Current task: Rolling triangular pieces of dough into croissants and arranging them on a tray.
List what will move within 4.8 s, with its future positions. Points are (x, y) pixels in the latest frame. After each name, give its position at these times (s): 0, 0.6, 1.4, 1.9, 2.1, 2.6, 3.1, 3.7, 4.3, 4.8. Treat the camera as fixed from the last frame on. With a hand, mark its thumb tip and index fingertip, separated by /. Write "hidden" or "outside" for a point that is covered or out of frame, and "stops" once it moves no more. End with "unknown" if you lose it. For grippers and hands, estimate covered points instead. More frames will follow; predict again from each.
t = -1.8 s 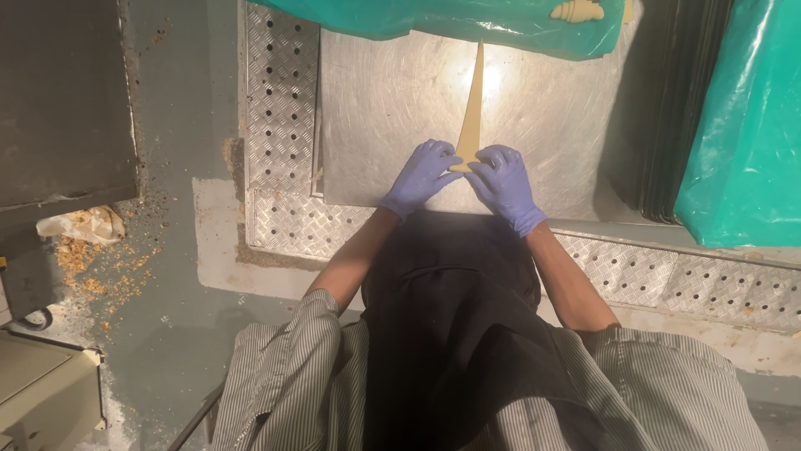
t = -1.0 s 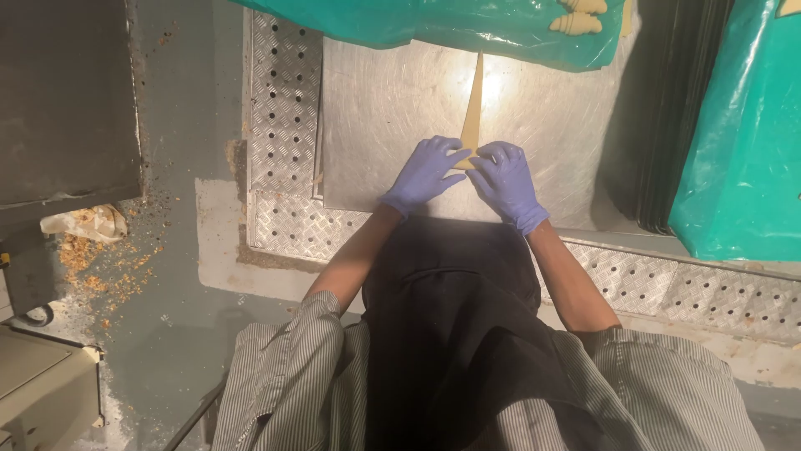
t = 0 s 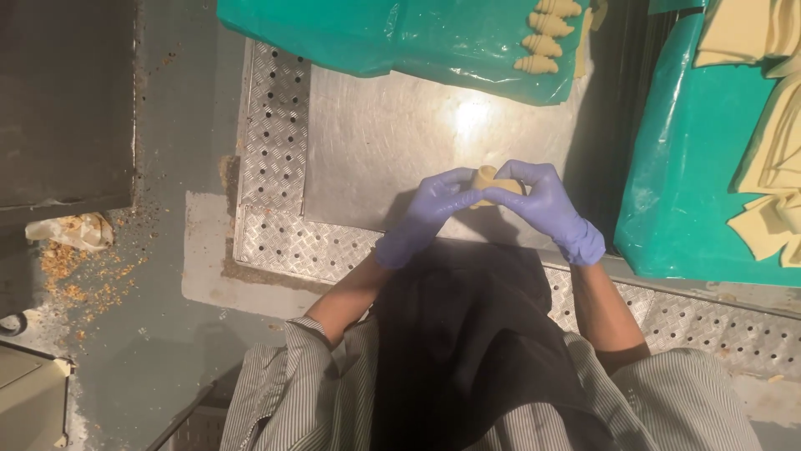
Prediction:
dough triangle / croissant: (488, 184) (510, 181) (519, 178) (519, 178) (523, 177) (524, 177) (525, 174) (524, 171) (528, 174) (520, 172)
left hand: (475, 191)/(490, 177) (498, 195)/(509, 172) (506, 195)/(517, 168) (508, 192)/(520, 165) (511, 194)/(526, 167) (514, 193)/(526, 168) (513, 185)/(526, 163) stops
right hand: (487, 193)/(494, 195) (515, 192)/(525, 192) (516, 193)/(526, 186) (521, 194)/(531, 189) (524, 194)/(534, 187) (526, 194)/(534, 188) (533, 188)/(543, 186) (531, 187)/(540, 184) stops

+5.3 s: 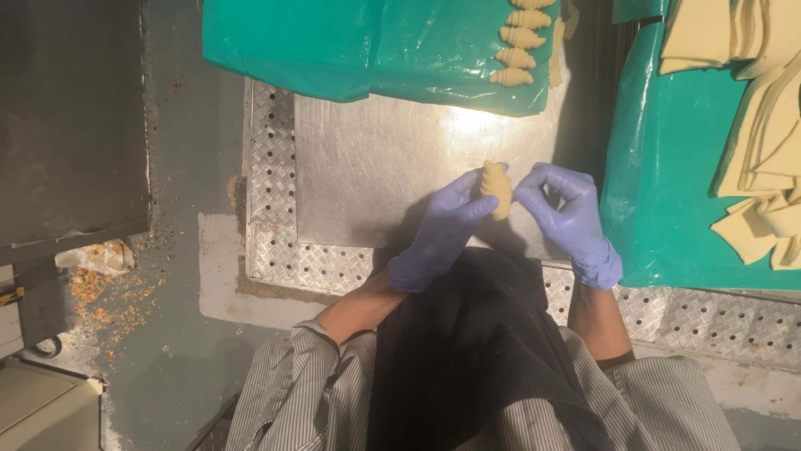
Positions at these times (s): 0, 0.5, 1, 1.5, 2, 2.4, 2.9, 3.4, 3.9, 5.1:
dough triangle / croissant: (497, 189) (497, 185) (508, 177) (514, 60) outside outside outside outside stops
dough triangle / croissant: (697, 33) (697, 33) (697, 33) (697, 33) (697, 33) (697, 33) (697, 33) (697, 33) (697, 33) outside
left hand: (493, 201)/(503, 171) (489, 194)/(499, 171) (501, 183)/(516, 165) (513, 65)/(511, 58) outside outside outside (454, 121)/(454, 116) (546, 202)/(533, 208) (524, 195)/(521, 202)
right hand: (515, 192)/(520, 195) (513, 191)/(518, 187) (516, 176)/(521, 144) (512, 150)/(507, 142) (504, 170)/(499, 162) (506, 168)/(500, 160) (505, 174)/(500, 166) (648, 257)/(643, 233) (707, 93)/(766, 24) outside

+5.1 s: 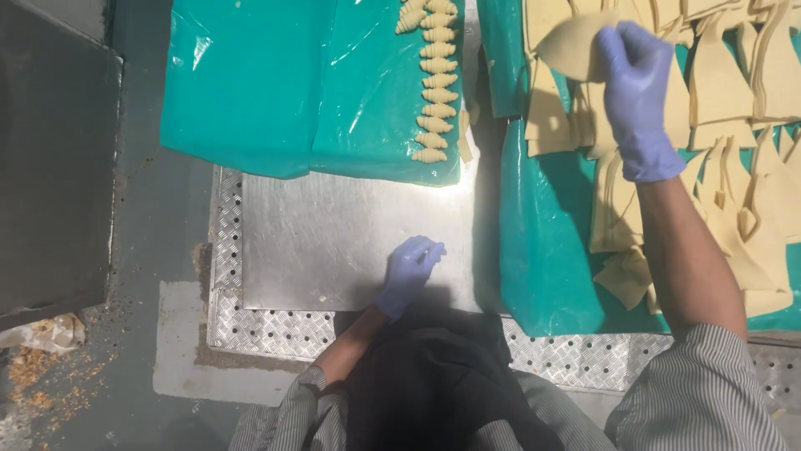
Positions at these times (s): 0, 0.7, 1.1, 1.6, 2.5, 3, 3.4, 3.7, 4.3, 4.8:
dough triangle / croissant: (576, 46) (365, 255) (377, 275) (371, 270) (367, 263) (366, 252) (364, 237) (363, 232) (369, 252) (370, 252)
left hand: (440, 248)/(439, 254) (367, 260)/(379, 249) (390, 297)/(390, 283) (378, 292)/(381, 279) (397, 324)/(381, 285) (400, 319)/(384, 280) (400, 316)/(385, 276) (400, 315)/(385, 274) (376, 316)/(368, 286) (351, 296)/(352, 292)
right hand: (601, 41)/(595, 63) (395, 256)/(391, 264) (367, 259)/(360, 269) (367, 250)/(359, 254) (359, 256)/(355, 262) (353, 219)/(347, 226) (345, 183)/(340, 193) (345, 159)/(340, 167) (356, 237)/(358, 216) (390, 296)/(386, 287)

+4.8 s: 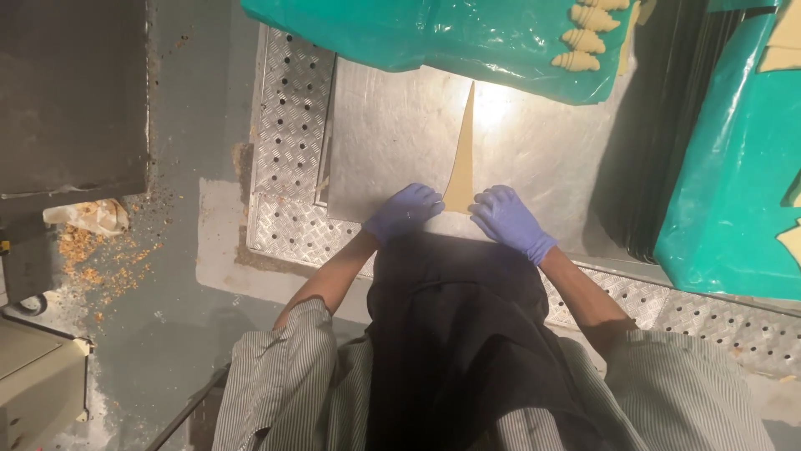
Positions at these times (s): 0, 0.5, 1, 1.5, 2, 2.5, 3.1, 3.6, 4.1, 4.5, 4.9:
left hand: (432, 211)/(435, 207) (437, 202)/(442, 201) (444, 196)/(446, 177) (447, 212)/(441, 202) (447, 202)/(441, 201) (448, 198)/(450, 183) (444, 201)/(445, 198) (446, 208)/(449, 202) (445, 206)/(454, 200) (448, 204)/(446, 197) (449, 202)/(450, 193)
right hand: (474, 218)/(473, 207) (468, 206)/(467, 197) (470, 200)/(470, 189) (458, 214)/(467, 201) (457, 210)/(469, 203) (455, 203)/(466, 185) (459, 208)/(463, 200) stops

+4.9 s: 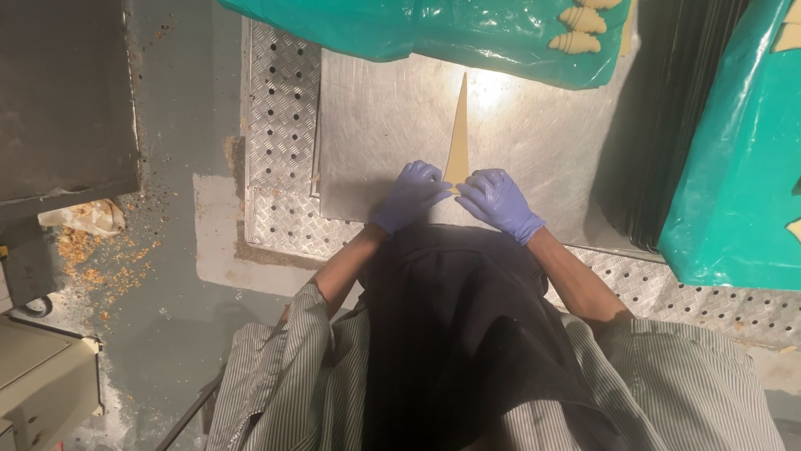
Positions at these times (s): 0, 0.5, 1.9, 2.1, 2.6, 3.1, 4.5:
dough triangle / croissant: (457, 150) (458, 154) (471, 151) (486, 154) (503, 154) (516, 161) (524, 166)
left hand: (448, 197)/(449, 187) (452, 194)/(454, 183) (471, 164)/(473, 143) (476, 155)/(485, 142) (494, 164)/(506, 145) (507, 175)/(519, 150) (516, 175)/(530, 151)
right hand: (461, 199)/(462, 190) (463, 194)/(462, 184) (469, 174)/(482, 134) (487, 164)/(495, 153) (508, 159)/(516, 158) (523, 174)/(531, 170) (534, 174)/(544, 171)

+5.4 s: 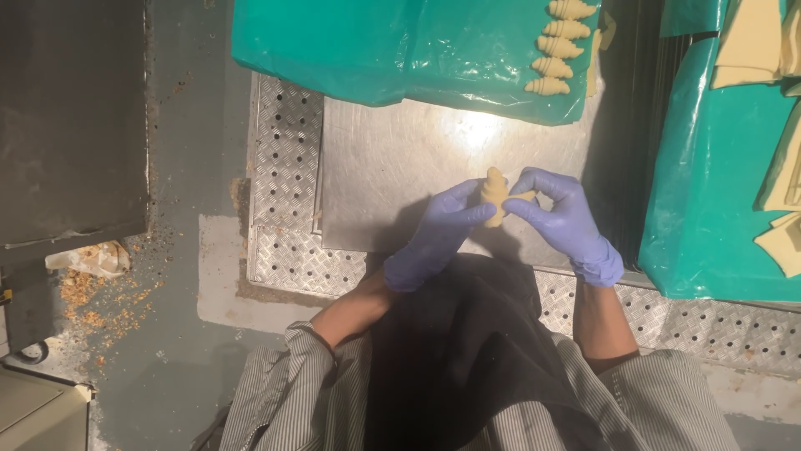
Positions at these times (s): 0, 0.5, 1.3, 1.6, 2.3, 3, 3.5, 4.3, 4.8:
dough triangle / croissant: (496, 197) (499, 196) (493, 195) (494, 196) (508, 178) outside outside outside outside
left hand: (490, 207)/(504, 186) (492, 208)/(505, 185) (493, 207)/(501, 179) (492, 207)/(504, 181) (505, 185)/(521, 169) (510, 4)/outside outside (496, 72)/(488, 73) (473, 225)/(470, 227)
right hand: (505, 207)/(514, 204) (510, 204)/(518, 201) (505, 197)/(510, 197) (507, 195)/(512, 197) (521, 173)/(525, 176) (520, 147)/(513, 144) (510, 155)/(507, 148) (689, 192)/(716, 159) (690, 87)/(722, 48)

